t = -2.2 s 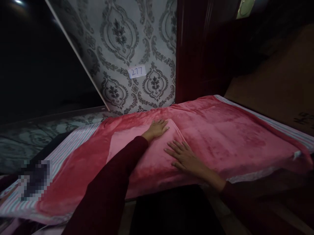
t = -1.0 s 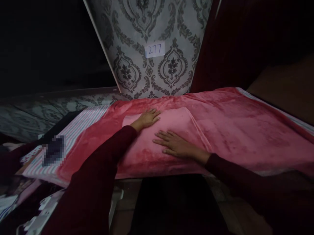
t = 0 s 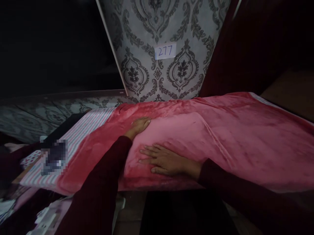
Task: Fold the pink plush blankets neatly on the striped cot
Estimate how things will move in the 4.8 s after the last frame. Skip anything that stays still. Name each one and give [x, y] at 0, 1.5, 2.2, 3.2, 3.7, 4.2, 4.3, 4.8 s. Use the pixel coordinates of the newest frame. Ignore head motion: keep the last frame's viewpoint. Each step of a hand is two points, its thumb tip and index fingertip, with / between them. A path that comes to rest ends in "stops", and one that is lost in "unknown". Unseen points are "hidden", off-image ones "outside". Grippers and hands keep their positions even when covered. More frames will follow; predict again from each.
left hand: [149, 121]/[150, 119] [189, 177]/[190, 159] [200, 175]/[201, 156] [219, 187]/[229, 168] [187, 174]/[184, 155] [189, 177]/[185, 157] [189, 177]/[185, 157] [165, 173]/[160, 153]
right hand: [150, 174]/[139, 162] [171, 130]/[167, 122] [179, 128]/[174, 119] [186, 118]/[182, 113] [157, 135]/[152, 125] [156, 125]/[153, 120] [156, 124]/[153, 119] [146, 136]/[142, 126]

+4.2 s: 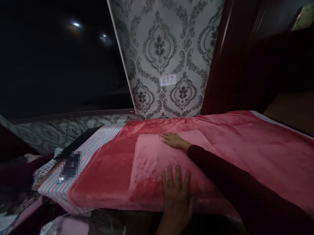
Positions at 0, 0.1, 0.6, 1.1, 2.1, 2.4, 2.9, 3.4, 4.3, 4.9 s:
folded pink plush blanket: [173, 162] [173, 162] [173, 162] [173, 162] [173, 162] [173, 162] [180, 163] [179, 163] [178, 160] [191, 142]
left hand: [194, 196]/[189, 173] [194, 196]/[189, 173] [169, 188]/[165, 167] [169, 192]/[162, 172] [189, 196]/[188, 175] [177, 194]/[177, 176] [142, 170]/[138, 162] [139, 168]/[136, 157] [137, 180]/[141, 167] [127, 112]/[127, 117]
right hand: [161, 140]/[159, 135] [162, 140]/[159, 135] [152, 150]/[148, 140] [145, 144]/[143, 138] [193, 167]/[188, 154] [210, 163]/[204, 152] [219, 165]/[218, 152] [225, 163]/[219, 152] [223, 175]/[214, 156] [250, 106]/[242, 105]

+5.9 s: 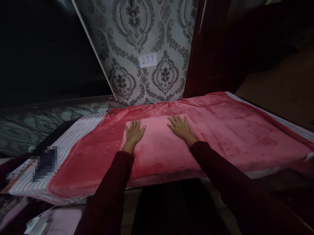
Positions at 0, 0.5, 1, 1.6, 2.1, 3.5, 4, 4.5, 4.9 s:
left hand: [143, 127]/[139, 121] [156, 124]/[154, 116] [158, 127]/[156, 120] [135, 130]/[133, 124] [159, 127]/[163, 121] [159, 178]/[165, 165] [159, 179]/[165, 166] [143, 171]/[143, 159] [145, 171]/[143, 159]
right hand: [169, 124]/[168, 118] [164, 120]/[161, 114] [163, 124]/[160, 119] [159, 127]/[156, 122] [148, 153]/[142, 144] [152, 129]/[147, 122] [151, 124]/[148, 120] [134, 153]/[125, 149] [128, 130]/[126, 127]

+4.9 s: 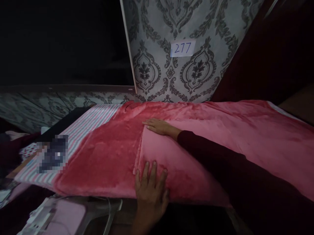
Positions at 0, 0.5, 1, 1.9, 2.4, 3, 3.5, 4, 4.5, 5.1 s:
left hand: [167, 186]/[166, 170] [160, 180]/[166, 167] [216, 173]/[224, 160] [208, 120]/[207, 118] [247, 164]/[247, 158] [222, 126]/[223, 125] [229, 120]/[224, 118] [206, 148]/[210, 139] [193, 124]/[194, 121] [195, 141]/[198, 138]
right hand: [146, 128]/[142, 124] [158, 138]/[152, 127] [207, 177]/[198, 159] [208, 176]/[198, 158] [221, 183]/[210, 163] [220, 184]/[210, 164] [222, 183]/[212, 163] [195, 179]/[185, 163] [196, 179]/[185, 163] [183, 183]/[170, 166]

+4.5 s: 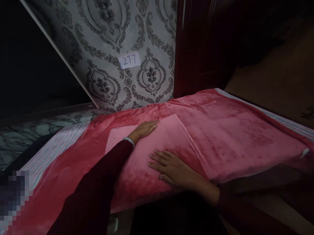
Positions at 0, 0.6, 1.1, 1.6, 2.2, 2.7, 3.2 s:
left hand: [156, 126]/[159, 122] [152, 143]/[159, 138] [129, 134]/[132, 129] [118, 137]/[120, 130] [117, 156]/[119, 145] [150, 171]/[149, 153] [150, 166]/[147, 151]
right hand: [157, 177]/[147, 165] [140, 186]/[130, 174] [132, 190]/[121, 176] [132, 189]/[122, 176] [118, 214]/[106, 199] [161, 171]/[154, 156] [176, 157]/[172, 143]

